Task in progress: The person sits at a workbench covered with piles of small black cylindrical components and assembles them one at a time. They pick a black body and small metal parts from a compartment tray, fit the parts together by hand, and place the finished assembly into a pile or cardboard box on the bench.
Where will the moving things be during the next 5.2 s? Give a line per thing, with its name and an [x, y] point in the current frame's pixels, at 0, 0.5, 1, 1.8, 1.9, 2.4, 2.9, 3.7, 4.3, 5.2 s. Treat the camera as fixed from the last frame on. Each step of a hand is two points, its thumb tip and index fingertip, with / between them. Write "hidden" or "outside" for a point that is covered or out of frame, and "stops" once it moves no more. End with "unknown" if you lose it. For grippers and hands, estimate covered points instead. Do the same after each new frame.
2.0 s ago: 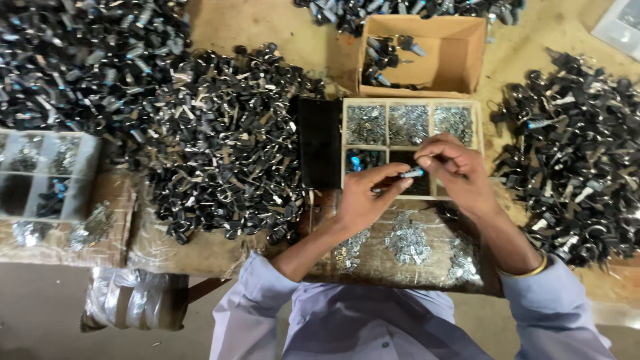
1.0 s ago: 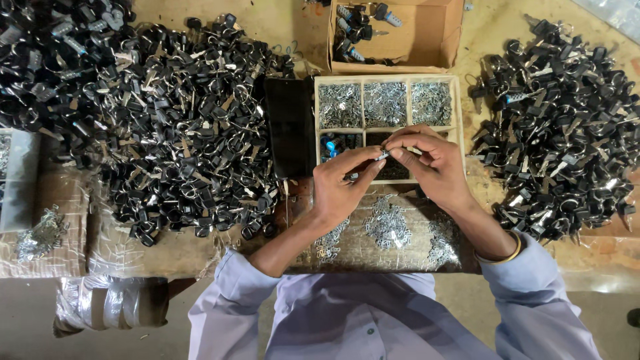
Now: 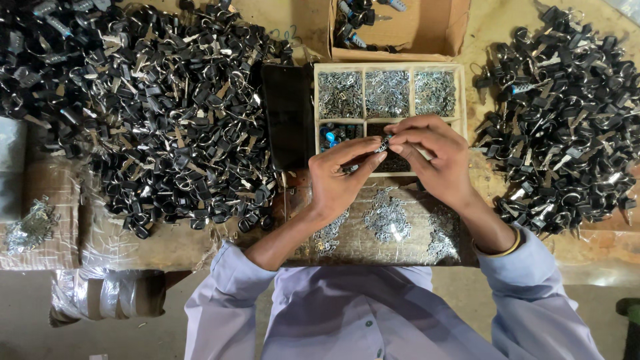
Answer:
right hand: [395, 147]/[393, 138] [392, 153]/[389, 144] [399, 146]/[405, 141] [389, 154]/[382, 149] [389, 153]/[383, 150] [390, 158]/[383, 150] [394, 150]/[389, 141] [400, 145]/[400, 139] [395, 146]/[393, 142] [391, 148]/[393, 140]

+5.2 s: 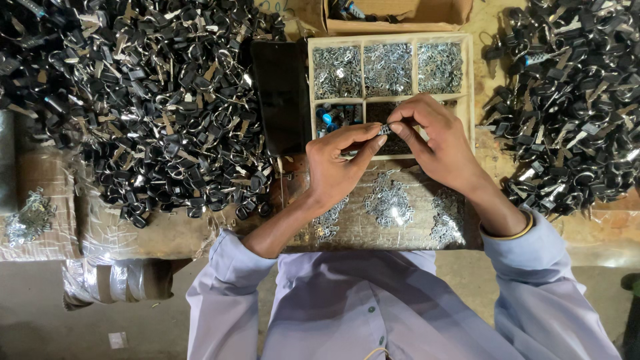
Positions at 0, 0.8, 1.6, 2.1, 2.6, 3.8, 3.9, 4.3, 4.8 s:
blue-capped metal lock cylinder: [384, 129] [388, 129] [360, 214] [374, 265] [367, 269] [349, 250] [360, 250] [368, 244] [372, 243]
left hand: [379, 138]/[377, 124] [380, 140]/[377, 126] [353, 222]/[348, 212] [369, 272]/[366, 261] [363, 274]/[359, 262] [346, 259]/[342, 247] [355, 259]/[352, 246] [365, 254]/[360, 241] [365, 254]/[364, 243]
right hand: [394, 127]/[396, 119] [410, 136]/[412, 127] [433, 171]/[443, 167] [430, 178]/[446, 170] [431, 182]/[440, 178] [380, 249]/[381, 247] [389, 240]/[391, 235] [394, 240]/[394, 236] [378, 250]/[384, 239]

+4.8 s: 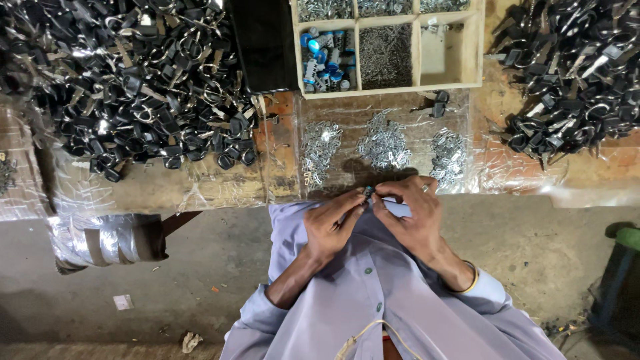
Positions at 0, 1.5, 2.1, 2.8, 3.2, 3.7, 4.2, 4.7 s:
right hand: [374, 200]/[380, 189] [374, 198]/[376, 188] [383, 197]/[388, 181] [380, 199]/[373, 188] [371, 201]/[378, 188] [414, 176]/[418, 165] [403, 206]/[414, 180] [407, 194]/[411, 190]

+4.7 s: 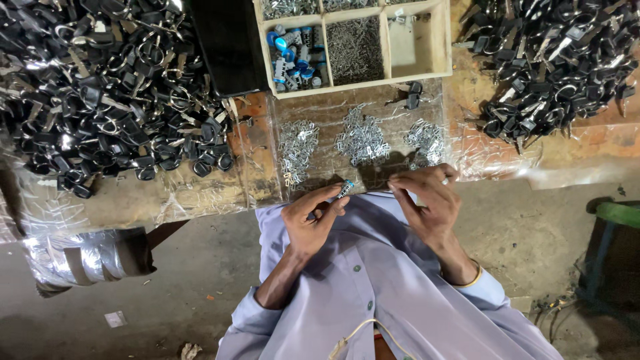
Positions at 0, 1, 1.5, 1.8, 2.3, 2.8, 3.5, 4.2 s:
blue-capped metal lock cylinder: [346, 188] [322, 191] [327, 186] [330, 183] [307, 186] [334, 184] [341, 186] [346, 197]
left hand: [344, 201]/[336, 188] [320, 201]/[314, 192] [327, 198]/[319, 186] [324, 198]/[321, 187] [306, 199]/[298, 190] [334, 197]/[326, 185] [335, 201]/[334, 193] [346, 204]/[341, 190]
right hand: [390, 186]/[393, 182] [338, 202]/[333, 175] [344, 195]/[342, 186] [339, 196]/[339, 178] [330, 197]/[336, 171] [357, 186]/[355, 178] [348, 201]/[351, 178] [415, 108]/[428, 93]

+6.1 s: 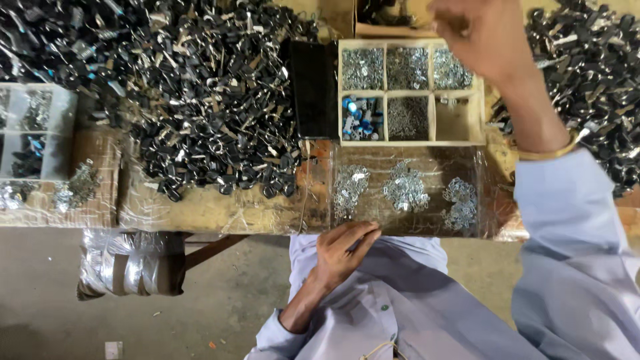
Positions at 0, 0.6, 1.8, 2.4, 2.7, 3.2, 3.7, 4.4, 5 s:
black-headed keys on a ring: hidden [504, 132] [454, 164] hidden hidden hidden hidden hidden hidden
left hand: [376, 232]/[371, 224] [358, 185]/[358, 177] [377, 137]/[397, 117] [397, 133]/[401, 116] [394, 132]/[397, 116] [392, 135]/[391, 118] [391, 138]/[391, 120] stops
right hand: [439, 24]/[436, 20] [510, 157]/[513, 146] [445, 169]/[457, 162] [425, 140]/[431, 131] [414, 127]/[419, 121] [415, 127]/[417, 119] [409, 127]/[408, 120] [405, 129]/[404, 118] [404, 130]/[400, 120]

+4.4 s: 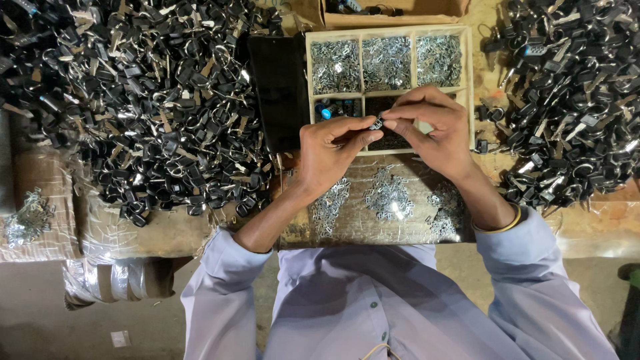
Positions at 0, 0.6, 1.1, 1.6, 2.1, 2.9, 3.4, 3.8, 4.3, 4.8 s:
right hand: [389, 124]/[387, 113] [387, 126]/[383, 116] [385, 131]/[378, 124] [397, 116]/[396, 106] [386, 134]/[380, 127] [392, 126]/[395, 113] [395, 118]/[392, 109] [388, 125]/[385, 114] [395, 114]/[393, 106] [392, 111]/[395, 108]

